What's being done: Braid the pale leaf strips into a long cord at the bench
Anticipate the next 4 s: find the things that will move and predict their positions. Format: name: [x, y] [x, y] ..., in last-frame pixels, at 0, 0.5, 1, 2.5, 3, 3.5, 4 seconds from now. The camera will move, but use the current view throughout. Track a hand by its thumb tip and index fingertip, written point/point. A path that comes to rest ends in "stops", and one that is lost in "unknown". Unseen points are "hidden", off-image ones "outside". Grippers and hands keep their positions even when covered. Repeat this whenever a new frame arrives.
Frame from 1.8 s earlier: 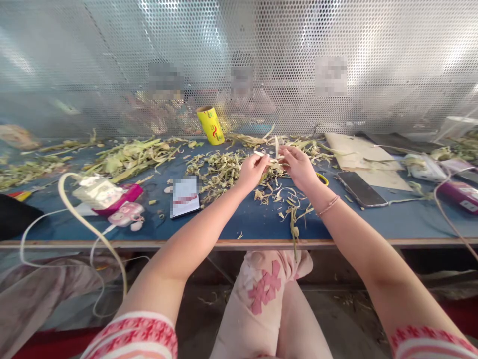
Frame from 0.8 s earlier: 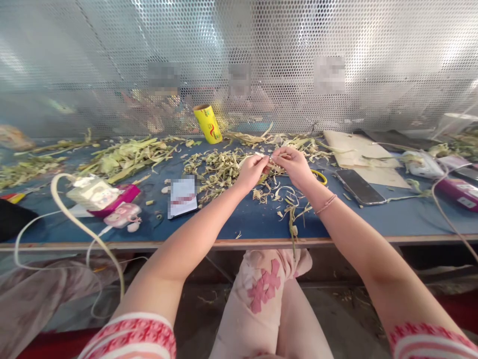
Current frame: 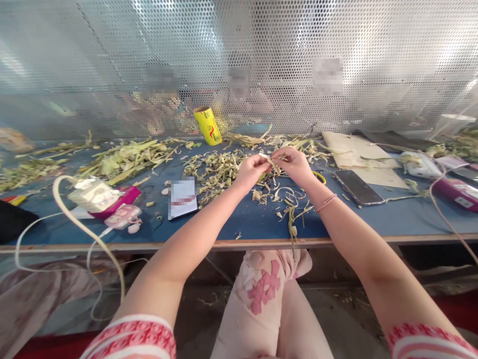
left hand: [273, 163]/[272, 162] [272, 164]/[271, 161] [271, 167]/[267, 163] [271, 174]/[272, 173] [275, 180]/[275, 179] [270, 164]/[270, 166] [267, 156]/[268, 166]

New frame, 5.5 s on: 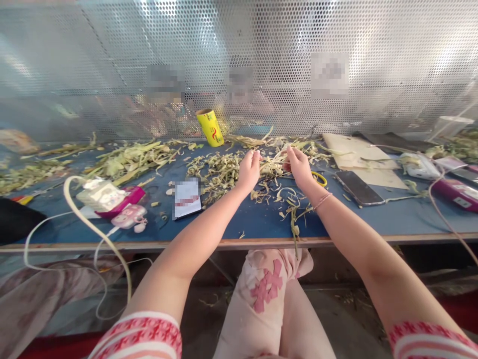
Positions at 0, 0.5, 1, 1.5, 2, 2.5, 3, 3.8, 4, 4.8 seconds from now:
left hand: [260, 149]/[262, 159] [266, 153]/[265, 163] [261, 152]/[260, 161] [262, 152]/[262, 159] [273, 165]/[272, 165] [274, 169]/[275, 165] [277, 166]/[276, 165] [260, 151]/[262, 158] [260, 151]/[261, 156] [257, 148]/[255, 158]
right hand: [287, 145]/[278, 154] [274, 156]/[273, 165] [272, 162]/[273, 162] [274, 155]/[278, 160] [278, 154]/[281, 159] [281, 153]/[284, 158] [282, 152]/[284, 157] [269, 162]/[273, 168] [270, 161]/[275, 167] [272, 157]/[277, 163]

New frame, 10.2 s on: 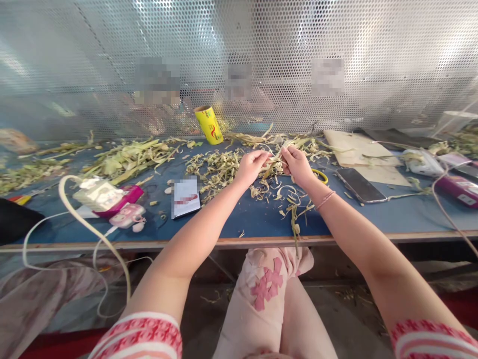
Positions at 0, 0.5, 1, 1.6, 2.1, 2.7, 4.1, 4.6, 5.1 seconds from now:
pale leaf strip braid: [276, 159] [275, 160] [277, 161] [275, 162] [271, 158] [266, 163] [267, 156] stops
left hand: [271, 152]/[271, 156] [276, 157]/[277, 158] [277, 160]/[278, 159] [273, 164]/[269, 167] [268, 155]/[263, 158] [270, 155]/[264, 161] [270, 154]/[268, 154] [276, 161]/[273, 163] [270, 157]/[266, 161]
right hand: [279, 145]/[286, 158] [275, 150]/[285, 161] [275, 150]/[283, 162] [273, 151]/[282, 162] [283, 158]/[276, 154] [267, 170]/[262, 170] [270, 162]/[264, 161] [275, 154]/[279, 159] [276, 156]/[276, 155]

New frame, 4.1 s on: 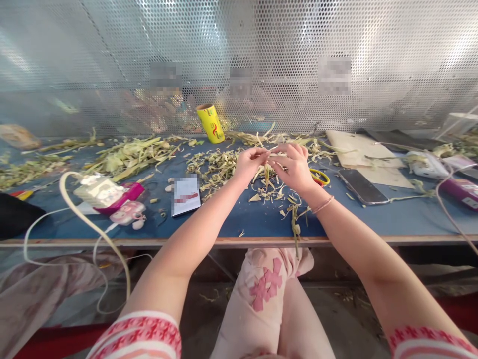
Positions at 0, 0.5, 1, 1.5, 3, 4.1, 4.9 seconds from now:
left hand: [271, 153]/[269, 154] [277, 161]/[275, 163] [271, 156]/[268, 161] [279, 163]/[274, 165] [276, 155]/[269, 162] [269, 157]/[270, 158] [274, 156]/[272, 158]
right hand: [272, 162]/[266, 161] [277, 153]/[280, 159] [278, 156]/[278, 155] [275, 155]/[275, 156] [274, 155]/[276, 162] [274, 161]/[276, 163] [276, 158]/[279, 158]

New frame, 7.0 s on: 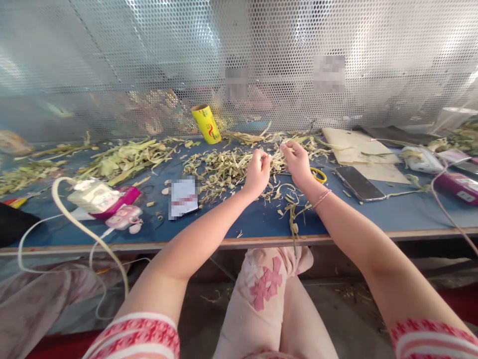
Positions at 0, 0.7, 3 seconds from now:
pale leaf strip braid: [276, 158] [275, 157] [264, 160]
right hand: [280, 144]/[281, 150] [285, 140]/[287, 149] [268, 160]/[271, 162]

